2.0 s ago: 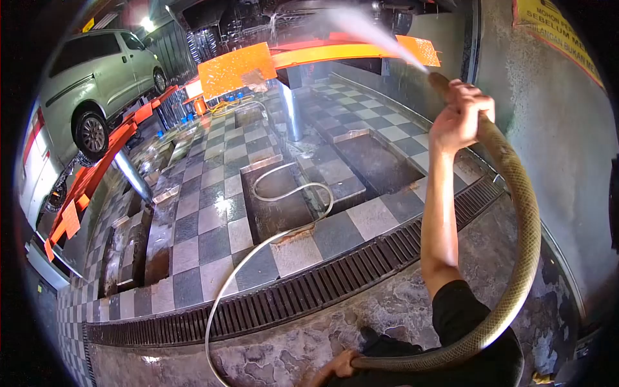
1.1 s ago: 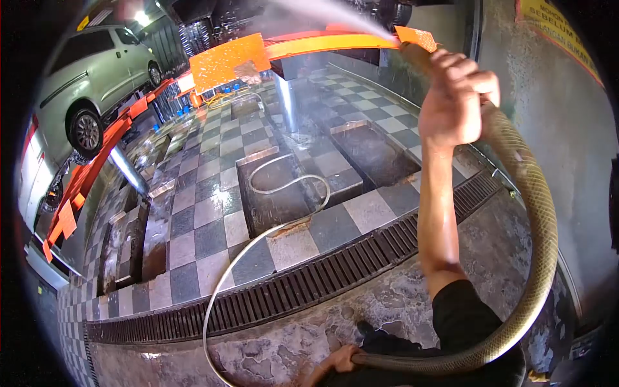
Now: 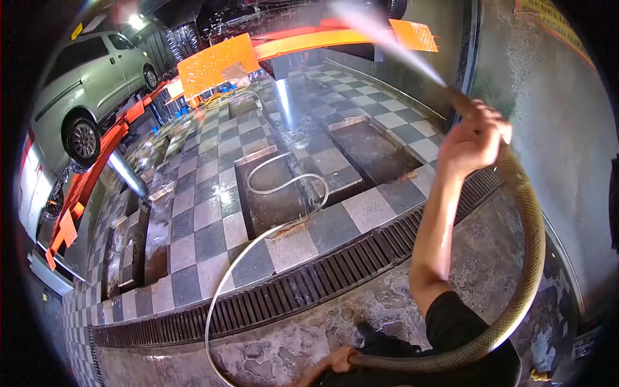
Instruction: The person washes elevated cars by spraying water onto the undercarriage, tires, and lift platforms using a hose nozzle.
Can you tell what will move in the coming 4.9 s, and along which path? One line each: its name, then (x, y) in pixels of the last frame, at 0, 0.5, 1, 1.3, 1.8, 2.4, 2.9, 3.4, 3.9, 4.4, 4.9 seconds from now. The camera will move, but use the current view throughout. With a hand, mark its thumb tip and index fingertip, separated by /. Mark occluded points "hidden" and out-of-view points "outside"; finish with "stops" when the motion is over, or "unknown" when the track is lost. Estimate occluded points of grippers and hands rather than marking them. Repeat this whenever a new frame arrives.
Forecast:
braided water hose with brass nozzle: (517, 182) (508, 165) (470, 145) (455, 132) (431, 122) (441, 127) (457, 127) (459, 139) (515, 177) (528, 186) (478, 78)
left hand: (355, 361)/(359, 354) (361, 357)/(366, 351) (362, 340)/(365, 335) (366, 336)/(368, 335) (367, 335)/(370, 331) (369, 334)/(368, 333) (374, 334)/(373, 331) (383, 344)/(386, 339) (409, 368)/(408, 362) (427, 370)/(427, 361) (461, 254)/(459, 248)
right hand: (490, 118)/(486, 129) (479, 105)/(475, 113) (425, 85)/(425, 94) (407, 73)/(411, 85) (387, 62)/(392, 73) (393, 68)/(397, 81) (419, 68)/(423, 78) (424, 91)/(428, 100) (509, 159)/(509, 173) (538, 164)/(534, 174) (456, 48)/(457, 53)

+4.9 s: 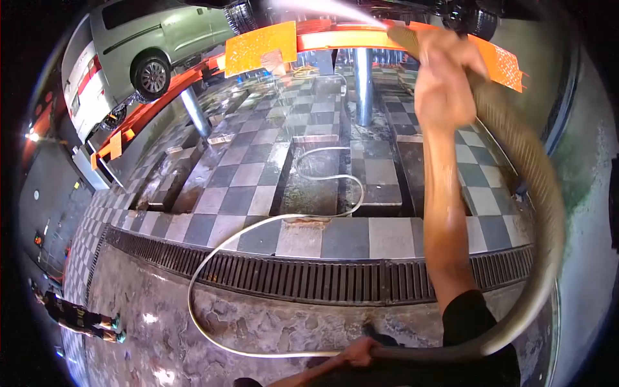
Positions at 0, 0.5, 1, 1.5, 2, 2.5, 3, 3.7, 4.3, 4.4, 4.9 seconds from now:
braided water hose with brass nozzle: (517, 140) (517, 56) (490, 71) (514, 114) (541, 139) (512, 125) (481, 108) (559, 137) (530, 143) (526, 140) (542, 157)
left hand: (373, 360)/(383, 351) (427, 331)/(433, 321) (415, 323)/(428, 317) (409, 326)/(420, 322) (411, 326)/(423, 319) (413, 324)/(422, 319) (410, 320)/(417, 316) (410, 323)/(419, 320) (408, 328)/(420, 321) stops
right hand: (438, 54)/(442, 67) outside (398, 20)/(413, 31) (454, 56)/(456, 57) (509, 82)/(506, 86) (468, 62)/(467, 68) (416, 34)/(421, 43) (530, 73)/(525, 73) (487, 79)/(487, 85) (483, 78)/(484, 86) (519, 100)/(517, 103)

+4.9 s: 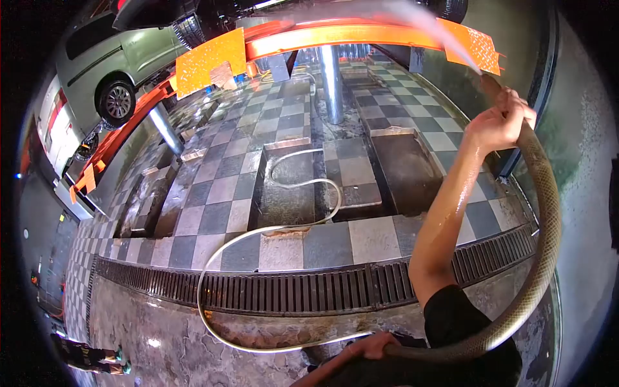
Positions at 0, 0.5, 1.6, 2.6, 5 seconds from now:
braided water hose with brass nozzle: (541, 172) (518, 153) (89, 240) (69, 242) (75, 167)
left hand: (385, 355)/(397, 348) (374, 356)/(383, 347) (215, 384)/(221, 374) (123, 330)/(131, 324) (92, 201)/(95, 202)
right hand: (513, 101)/(510, 105) (475, 86)/(471, 92) (69, 204)/(68, 208) (60, 218)/(61, 222) (84, 126)/(85, 128)

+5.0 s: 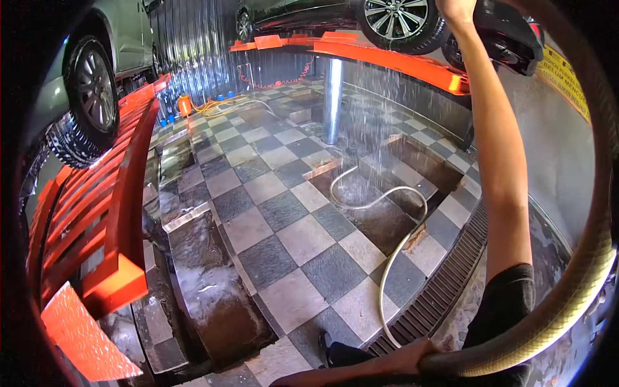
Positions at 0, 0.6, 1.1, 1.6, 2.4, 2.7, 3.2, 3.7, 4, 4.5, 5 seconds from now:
braided water hose with brass nozzle: (598, 227) (453, 37) (414, 2) outside outside (410, 10) (483, 46) (528, 68) (541, 32) hidden hidden
left hand: (428, 377)/(441, 358) (388, 293)/(400, 289) (345, 254)/(359, 245) (321, 248)/(320, 245) (306, 234)/(309, 237) (316, 248)/(319, 247) (376, 275)/(376, 271) (416, 308)/(414, 304) (417, 345)/(425, 340) outside outside
right hand: outside outside outside outside outside (385, 7)/(390, 18) (432, 22)/(440, 37) (470, 31)/(474, 46) (550, 28)/(541, 33) unknown

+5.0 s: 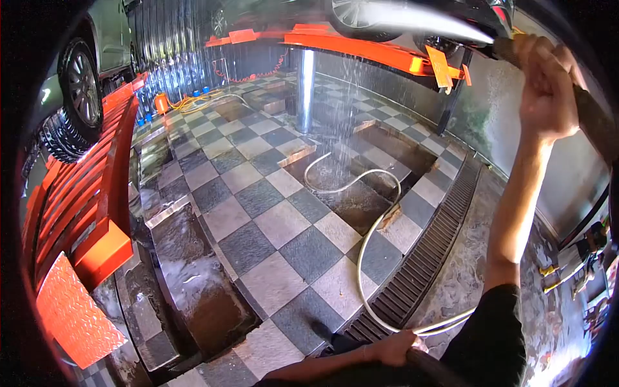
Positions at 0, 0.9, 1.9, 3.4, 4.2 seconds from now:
braided water hose with brass nozzle: (595, 121) (580, 129) (452, 63) (288, 39) (254, 35)
left hand: (401, 357)/(416, 351) (400, 350)/(410, 343) (394, 269)/(398, 264) (261, 121)/(266, 120) (225, 103)/(231, 102)
right hand: (562, 69)/(555, 78) (531, 59)/(525, 73) (398, 33)/(405, 43) (267, 34)/(270, 37) (246, 29)/(245, 32)

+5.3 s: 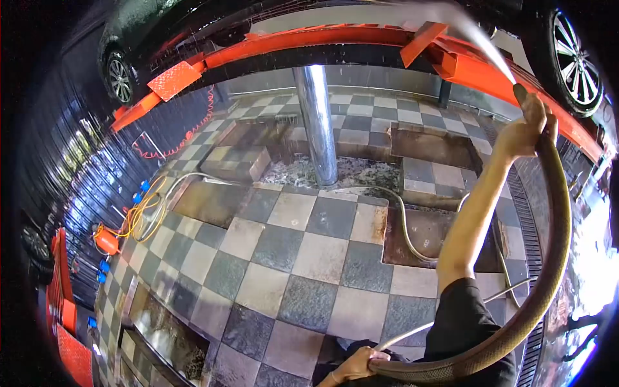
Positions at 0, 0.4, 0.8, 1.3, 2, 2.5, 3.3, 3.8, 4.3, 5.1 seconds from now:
braided water hose with brass nozzle: (555, 179) (459, 140) (256, 134) (223, 139) (277, 141) (275, 161) (269, 167) (265, 168) (245, 173) (255, 167)
left hand: (379, 371)/(387, 361) (326, 349)/(336, 341) (242, 320)/(253, 320) (224, 310)/(234, 310) (244, 308)/(254, 304) (252, 306)/(262, 304) (250, 307)/(259, 306) (249, 310)/(260, 307) (251, 305)/(259, 302) (264, 306)/(273, 300)
right hand: (530, 98)/(526, 103) (405, 61)/(406, 74) (217, 84)/(220, 92) (200, 92)/(204, 93) (237, 99)/(243, 94) (209, 112)/(212, 116) (208, 119)/(214, 123) (210, 117)/(212, 121) (182, 136)/(188, 137) (192, 128)/(197, 132)

